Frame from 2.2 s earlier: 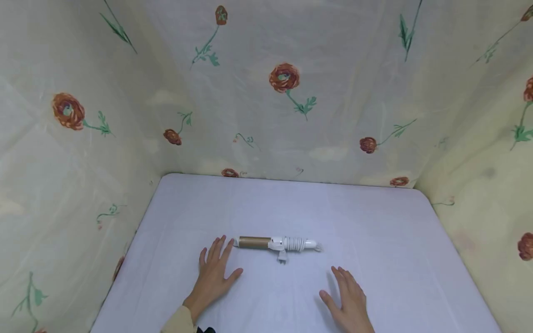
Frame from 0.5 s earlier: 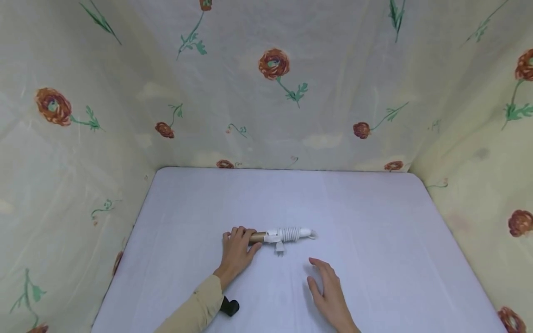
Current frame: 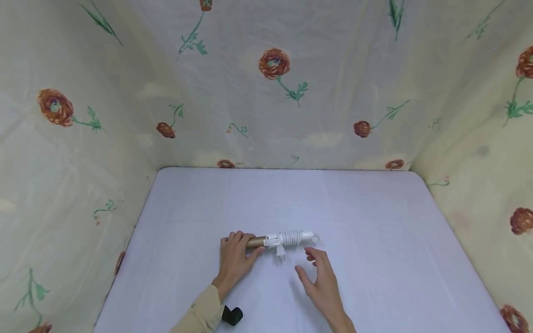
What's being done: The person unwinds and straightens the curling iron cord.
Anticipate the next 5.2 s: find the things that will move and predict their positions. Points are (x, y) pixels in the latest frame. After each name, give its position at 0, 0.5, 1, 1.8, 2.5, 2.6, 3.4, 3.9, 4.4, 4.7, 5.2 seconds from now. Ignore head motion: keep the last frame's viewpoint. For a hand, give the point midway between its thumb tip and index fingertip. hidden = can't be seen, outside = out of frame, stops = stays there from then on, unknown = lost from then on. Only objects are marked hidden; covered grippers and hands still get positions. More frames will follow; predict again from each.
white and gold curling iron with cord: (272, 240) (277, 240) (276, 240) (274, 246) (273, 254) (273, 255) (270, 254) (270, 258) (271, 251) (273, 249) (272, 244)
left hand: (271, 238) (274, 238) (274, 237) (271, 241) (270, 247) (269, 247) (265, 245) (265, 248) (266, 243) (268, 241) (267, 238)
right hand: (308, 251) (292, 243) (290, 242) (296, 241) (294, 235) (294, 234) (297, 228) (301, 234) (299, 243) (299, 242) (290, 246)

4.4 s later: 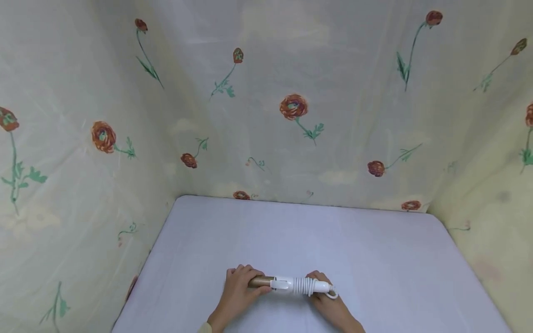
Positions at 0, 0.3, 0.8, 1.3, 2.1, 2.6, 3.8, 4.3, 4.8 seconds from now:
white and gold curling iron with cord: (283, 284) (286, 283) (285, 277) (284, 273) (286, 274) (285, 271) (283, 273) stops
left hand: (278, 276) (280, 274) (280, 270) stops
right hand: (312, 278) (312, 277) (303, 281) (298, 284) (303, 285) (299, 280) (298, 282) (299, 277) (303, 273)

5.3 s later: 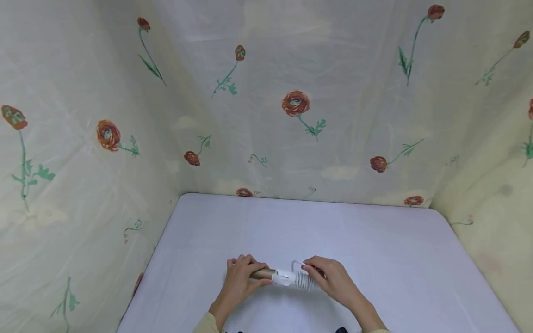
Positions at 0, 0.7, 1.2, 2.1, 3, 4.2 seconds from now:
right hand: (310, 261) (316, 258) (316, 261) (313, 276) (305, 281) (304, 288)

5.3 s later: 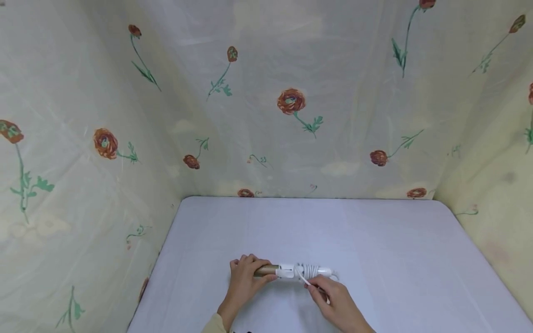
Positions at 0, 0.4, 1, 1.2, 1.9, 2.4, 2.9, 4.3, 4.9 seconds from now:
white and gold curling iron with cord: (287, 271) (287, 272) (286, 276) (287, 278) (286, 283) (287, 286) (288, 282) (286, 269) (287, 269)
left hand: (284, 263) (284, 264) (283, 267) (283, 268) (283, 273) (283, 275) (284, 272) (283, 262) (283, 261)
right hand: (314, 279) (315, 270) (317, 257) (317, 255) (321, 248) (321, 251) (320, 260) (312, 283) (309, 280)

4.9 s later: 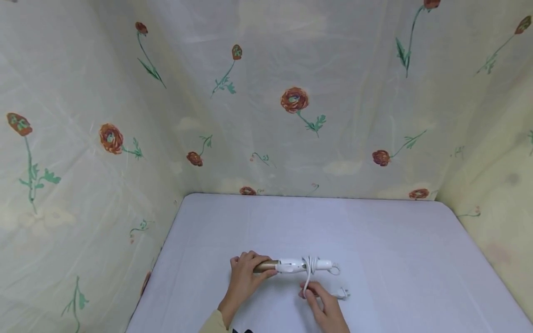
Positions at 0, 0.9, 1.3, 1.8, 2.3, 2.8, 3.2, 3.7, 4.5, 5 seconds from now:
white and gold curling iron with cord: (287, 266) (287, 266) (287, 267) (287, 269) (288, 273) (287, 275) (288, 282) (285, 281) (286, 276) (285, 272)
left hand: (284, 259) (284, 259) (284, 260) (283, 261) (284, 264) (284, 267) (285, 272) (283, 271) (283, 268) (282, 264)
right hand: (310, 278) (309, 280) (312, 271) (314, 264) (315, 259) (317, 254) (321, 252) (323, 256) (322, 272) (318, 278)

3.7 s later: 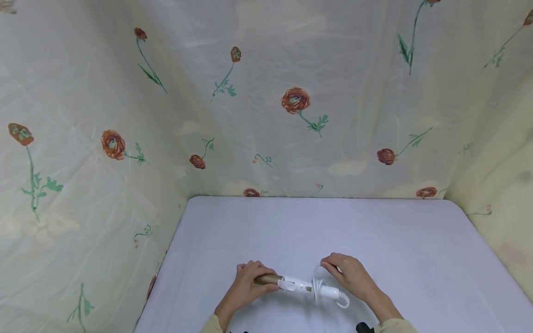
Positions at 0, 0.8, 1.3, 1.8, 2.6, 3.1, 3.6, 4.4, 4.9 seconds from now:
white and gold curling iron with cord: (290, 283) (291, 278) (289, 274) (290, 269) (290, 269) (293, 271) (291, 271) stops
left hand: (288, 274) (287, 270) (286, 267) (287, 263) (287, 262) (289, 262) (287, 263) stops
right hand: (327, 258) (327, 274) (323, 280) (314, 287) (315, 282) (314, 278) (315, 277) (324, 255) (326, 251)

